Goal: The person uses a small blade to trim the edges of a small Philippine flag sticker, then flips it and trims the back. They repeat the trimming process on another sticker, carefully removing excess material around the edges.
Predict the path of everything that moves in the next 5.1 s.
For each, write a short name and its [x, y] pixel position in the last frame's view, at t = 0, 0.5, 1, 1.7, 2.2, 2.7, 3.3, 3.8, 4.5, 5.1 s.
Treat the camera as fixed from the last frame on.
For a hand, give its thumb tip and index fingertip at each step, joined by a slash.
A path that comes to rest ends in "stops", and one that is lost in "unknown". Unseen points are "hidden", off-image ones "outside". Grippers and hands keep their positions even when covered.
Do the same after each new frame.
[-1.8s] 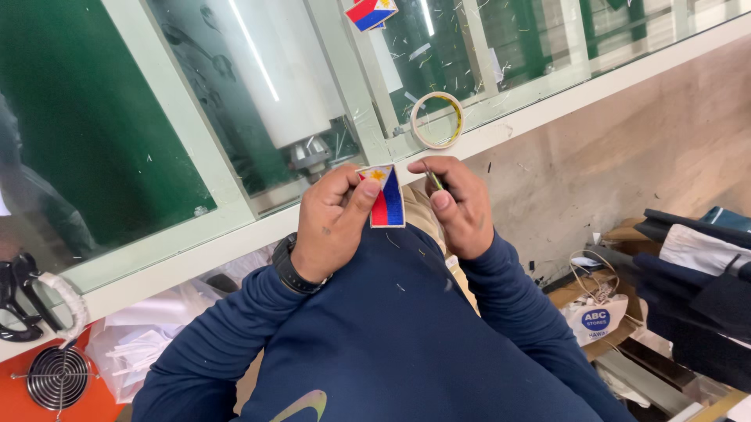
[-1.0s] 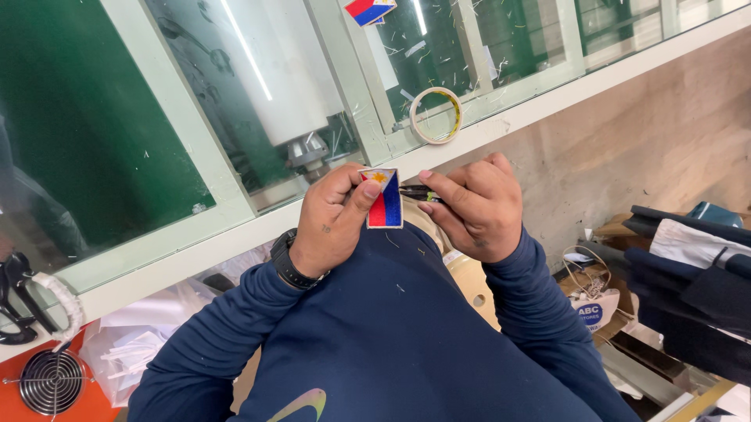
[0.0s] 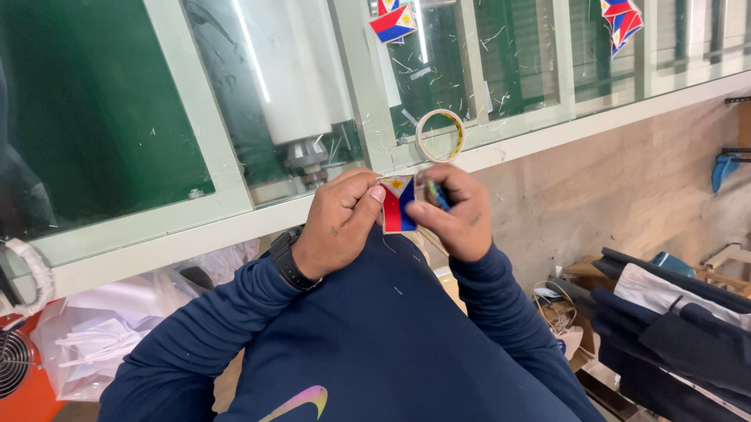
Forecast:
small black thread snips: [433, 191] [424, 182] [443, 188] [441, 194] [440, 196] [438, 195] [439, 193] [437, 215] [437, 196] [440, 202]
left hand: [376, 190]/[390, 192] [296, 87]/[297, 72] [390, 183]/[394, 178] [393, 191]/[396, 186] [393, 192]/[396, 190] [392, 185]/[398, 182] [396, 190]/[401, 183] [396, 183]/[404, 192] [397, 186]/[401, 186] [398, 186]/[410, 190]
right hand: [415, 207]/[421, 185] [409, 192]/[414, 198] [432, 193]/[447, 172] [428, 194]/[449, 175] [430, 197]/[448, 185] [429, 200]/[449, 178] [428, 196]/[451, 177] [418, 216]/[445, 199] [428, 201]/[450, 180] [426, 205]/[448, 190]

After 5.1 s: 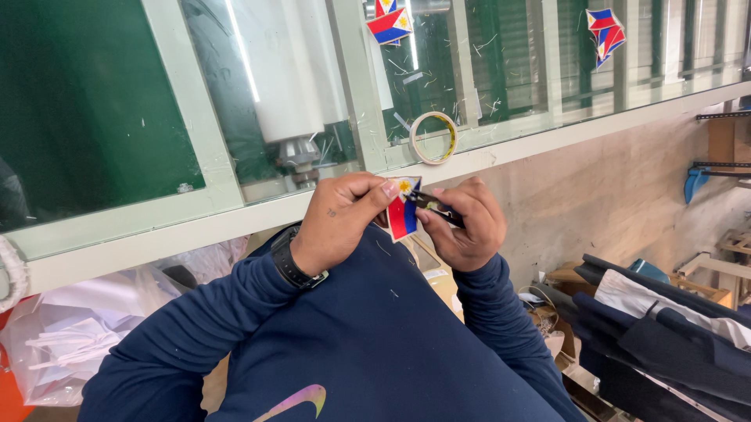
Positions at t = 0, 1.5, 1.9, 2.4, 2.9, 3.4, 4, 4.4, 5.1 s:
right hand: [418, 207]/[439, 192] [422, 197]/[445, 178] [422, 198]/[445, 180] [418, 195]/[443, 178] [418, 199]/[442, 183] [417, 197]/[443, 181] [415, 195]/[440, 181] [410, 197]/[435, 184] [406, 199]/[431, 185]

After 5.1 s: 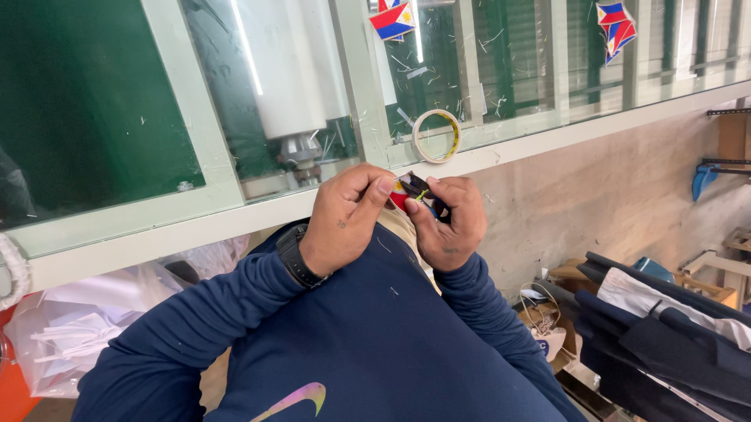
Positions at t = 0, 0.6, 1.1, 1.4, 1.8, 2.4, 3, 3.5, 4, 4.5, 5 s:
Philippine flag patch: [401, 195] [406, 204] [399, 195] [397, 195] [397, 195] [398, 196] [395, 203] [392, 172] [387, 202] [391, 197] [387, 189]
small black thread snips: [422, 195] [442, 195] [443, 168] [447, 181] [428, 190] [424, 191] [418, 198] [422, 201] [449, 193] [462, 184] [433, 169]
left hand: [388, 180]/[393, 185] [389, 183]/[392, 189] [396, 190]/[395, 184] [395, 193]/[395, 178] [394, 193]/[395, 174] [394, 192]/[396, 175] [391, 185]/[392, 185] [388, 172]/[374, 178] [389, 182]/[386, 185] [388, 180]/[387, 177] [377, 172]/[385, 172]
right hand: [409, 197]/[433, 183] [434, 208]/[445, 180] [422, 164]/[414, 165] [434, 183]/[451, 163] [412, 190]/[437, 173] [408, 190]/[433, 176] [403, 193]/[427, 188] [407, 196]/[431, 189] [437, 203]/[455, 176] [434, 191]/[442, 161] [414, 183]/[412, 161]

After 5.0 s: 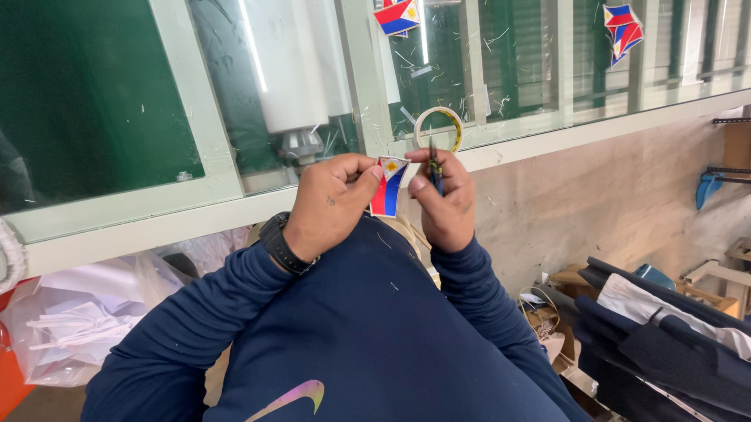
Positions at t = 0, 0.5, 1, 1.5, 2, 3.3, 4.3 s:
Philippine flag patch: [387, 186] [391, 195] [388, 197] [392, 208] [393, 204] [396, 215] [397, 213]
small black thread snips: [434, 168] [416, 178] [455, 162] [420, 183] [448, 174] [436, 195] [458, 170]
left hand: [378, 169]/[386, 169] [387, 177]/[389, 178] [382, 177]/[384, 184] [384, 189]/[386, 194] [386, 182]/[389, 186] [396, 191]/[401, 193] [396, 189]/[396, 195]
right hand: [415, 181]/[414, 159] [398, 177]/[405, 163] [443, 169]/[437, 152] [408, 186]/[412, 177] [448, 185]/[445, 164] [433, 204]/[437, 182] [460, 176]/[442, 166]

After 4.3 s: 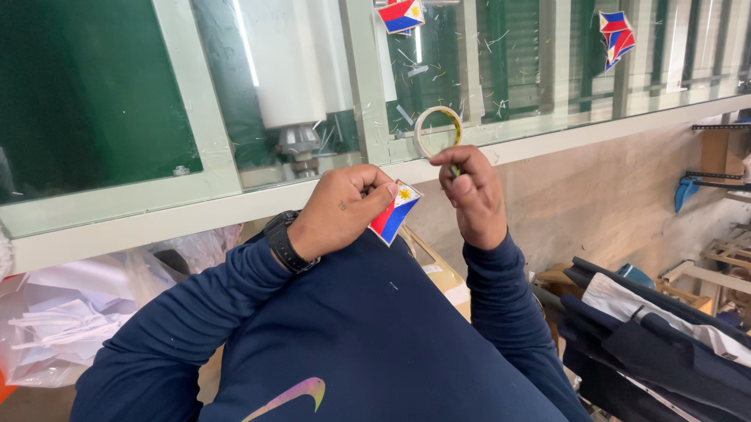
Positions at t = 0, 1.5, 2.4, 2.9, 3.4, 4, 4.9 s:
small black thread snips: [454, 170] [426, 190] [432, 193] [439, 191] [441, 193] [431, 192] [433, 195]
right hand: [456, 175]/[439, 165] [427, 199]/[426, 182] [425, 205]/[438, 183] [431, 200]/[445, 177] [432, 203]/[448, 176] [426, 203]/[437, 180] [432, 208]/[439, 182]

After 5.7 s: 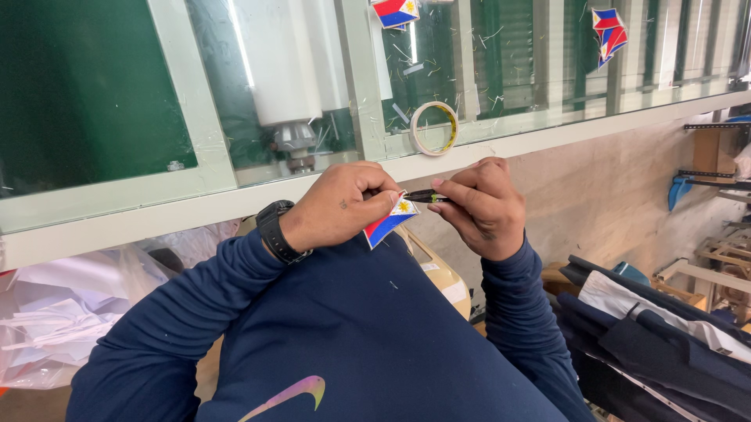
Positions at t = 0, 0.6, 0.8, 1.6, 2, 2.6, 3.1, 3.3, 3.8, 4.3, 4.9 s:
Philippine flag patch: [387, 218] [390, 216] [392, 216] [399, 203] [398, 203] [400, 203] [400, 206] [402, 204] stops
small black thread snips: [429, 196] [438, 195] [433, 195] [437, 196] [439, 193] [433, 191] [431, 193] [439, 208] [432, 199] stops
left hand: [395, 195]/[399, 198] [394, 193]/[394, 197] [396, 192]/[396, 196] [392, 183]/[396, 189] stops
right hand: [429, 207]/[436, 182] [434, 206]/[443, 182] [430, 208]/[441, 183] [434, 209]/[446, 180] [433, 205]/[450, 177] [428, 202]/[443, 177] [425, 205]/[443, 180] [427, 217]/[448, 192] [424, 210]/[438, 182] [427, 206]/[439, 186] [430, 205]/[442, 188]

